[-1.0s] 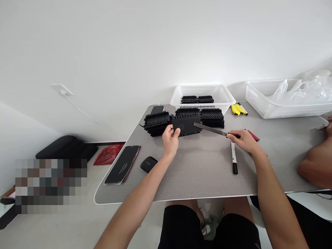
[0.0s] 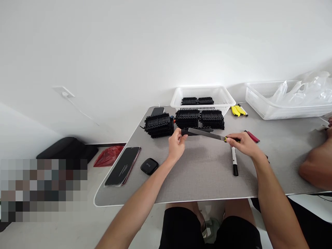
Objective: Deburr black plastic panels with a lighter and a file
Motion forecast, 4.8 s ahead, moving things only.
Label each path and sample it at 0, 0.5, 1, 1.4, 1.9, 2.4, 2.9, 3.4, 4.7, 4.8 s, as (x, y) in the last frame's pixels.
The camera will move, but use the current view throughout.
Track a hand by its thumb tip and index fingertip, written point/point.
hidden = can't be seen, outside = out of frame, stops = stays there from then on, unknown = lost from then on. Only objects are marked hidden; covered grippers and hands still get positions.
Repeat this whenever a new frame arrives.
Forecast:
black plastic panel: (196, 131) (195, 133) (193, 135) (193, 134) (191, 134) (191, 132) (191, 133) (190, 133) (187, 131) (186, 131)
metal file with black and yellow handle: (219, 138) (219, 140) (219, 142) (219, 141) (226, 129) (213, 141) (216, 141) (219, 142) (223, 141) (225, 140)
left hand: (188, 134)/(184, 137) (187, 135)/(185, 134) (191, 136)/(188, 134) (191, 135)/(187, 133) (190, 134)/(184, 131) (190, 133)/(183, 132) (189, 133)/(184, 133) (188, 133)/(183, 132) (186, 132)/(180, 129) (186, 132)/(180, 129)
right hand: (227, 140)/(232, 146) (227, 141)/(229, 147) (226, 143)/(234, 150) (226, 142)/(234, 149) (234, 133)/(234, 141) (220, 143)/(225, 149) (223, 144)/(231, 150) (224, 145)/(231, 150) (230, 143)/(235, 151) (230, 143)/(235, 150)

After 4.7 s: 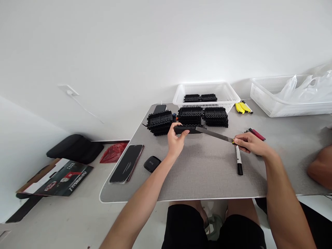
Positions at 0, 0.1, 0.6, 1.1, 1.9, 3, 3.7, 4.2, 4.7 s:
black plastic panel: (190, 129) (189, 129) (195, 132) (201, 151) (209, 133) (201, 132) (201, 133) (201, 132) (197, 130)
metal file with black and yellow handle: (227, 139) (229, 138) (230, 125) (216, 125) (236, 120) (223, 140) (224, 142) (226, 141) (229, 140)
left hand: (189, 129)/(182, 127) (189, 129)/(182, 127) (189, 129)/(187, 128) (200, 135)/(198, 133) (205, 140)/(201, 137) (190, 135)/(195, 131) (187, 136)/(195, 132) (190, 135)/(195, 132) (186, 132)/(191, 129)
right hand: (234, 141)/(240, 149) (234, 141)/(239, 149) (237, 131)/(235, 139) (213, 140)/(215, 138) (223, 131)/(226, 130) (229, 141)/(235, 149) (230, 143)/(235, 150) (231, 142)/(236, 149) (234, 140)/(240, 149)

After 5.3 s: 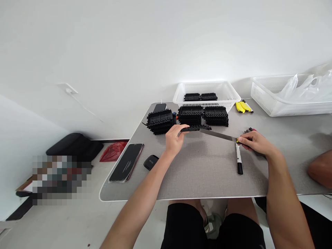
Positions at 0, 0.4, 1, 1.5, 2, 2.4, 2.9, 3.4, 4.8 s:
black plastic panel: (196, 128) (195, 128) (196, 127) (199, 128) (199, 130) (199, 140) (201, 143) (201, 140) (200, 132)
metal file with black and yellow handle: (231, 138) (231, 139) (255, 117) (260, 133) (265, 135) (268, 135) (271, 137) stops
gray cloth: (258, 146) (258, 146) (258, 146) (258, 146) (258, 146) (258, 146) (258, 146) (258, 146) (246, 133)
left hand: (184, 130)/(190, 128) (185, 130)/(190, 128) (192, 130)/(189, 126) (193, 130)/(189, 126) (193, 131)/(191, 128) (193, 133)/(189, 136) (196, 134)/(190, 139) (187, 128)/(188, 129) (199, 134)/(197, 131)
right hand: (236, 140)/(241, 149) (236, 140)/(241, 149) (251, 123)/(254, 123) (256, 137)/(260, 138) (263, 138)/(267, 139) (265, 138)/(268, 139) (225, 125)/(219, 125) (207, 141)/(203, 138) (242, 126)/(239, 122)

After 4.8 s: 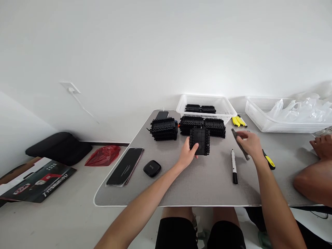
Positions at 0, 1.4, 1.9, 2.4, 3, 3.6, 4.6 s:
black plastic panel: (200, 141) (189, 136) (193, 138) (197, 141) (197, 139) (195, 138) (194, 138)
gray cloth: (241, 145) (211, 155) (203, 144) (207, 137) (201, 146) (200, 143) (207, 154)
left hand: (200, 143)/(196, 140) (190, 137)/(186, 135) (193, 139)/(189, 138) (196, 144)/(194, 139) (194, 143)/(192, 138) (193, 141)/(190, 137) (196, 141)/(191, 139)
right hand: (237, 138)/(235, 135) (208, 151)/(201, 147) (208, 150)/(200, 143) (212, 144)/(204, 136) (202, 153)/(197, 148) (203, 151)/(197, 144) (208, 143)/(204, 135)

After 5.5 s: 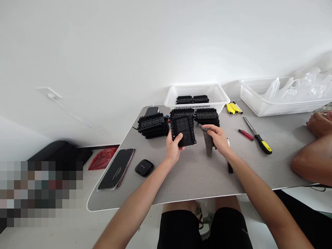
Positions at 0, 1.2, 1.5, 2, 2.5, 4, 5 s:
black plastic panel: (183, 131) (183, 130) (184, 133) (194, 139) (188, 135) hidden (195, 140)
gray cloth: (208, 141) (202, 145) (203, 141) (198, 128) (192, 133) (193, 132) (200, 142)
left hand: (185, 134)/(181, 131) (182, 132)/(179, 126) (173, 129)/(189, 127) (187, 136)/(193, 130) (177, 132)/(189, 130) unknown
right hand: (208, 132)/(202, 129) (204, 135)/(196, 130) (203, 134)/(197, 127) (201, 134)/(195, 127) (195, 141)/(190, 134) (197, 140)/(191, 132) (199, 137)/(193, 130)

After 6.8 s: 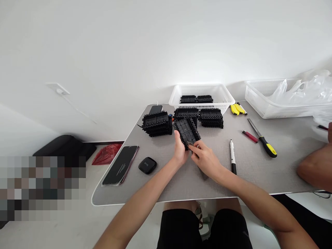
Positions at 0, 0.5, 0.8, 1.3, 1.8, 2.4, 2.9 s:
black plastic panel: (187, 133) (197, 139) (198, 140) (187, 133) (194, 137) (187, 133) (187, 133)
gray cloth: (200, 165) (200, 150) (200, 153) (196, 164) (204, 150) (199, 163) (202, 161)
left hand: (176, 130)/(193, 130) (190, 135)/(196, 132) (191, 136)/(198, 134) (176, 128)/(192, 128) (187, 132)/(198, 132) (177, 128)/(192, 129) (177, 128)/(195, 130)
right hand: (195, 153)/(187, 148) (202, 138)/(195, 132) (199, 141)/(192, 136) (193, 151)/(185, 146) (205, 136)/(199, 132) (195, 151)/(185, 147) (198, 147)/(189, 144)

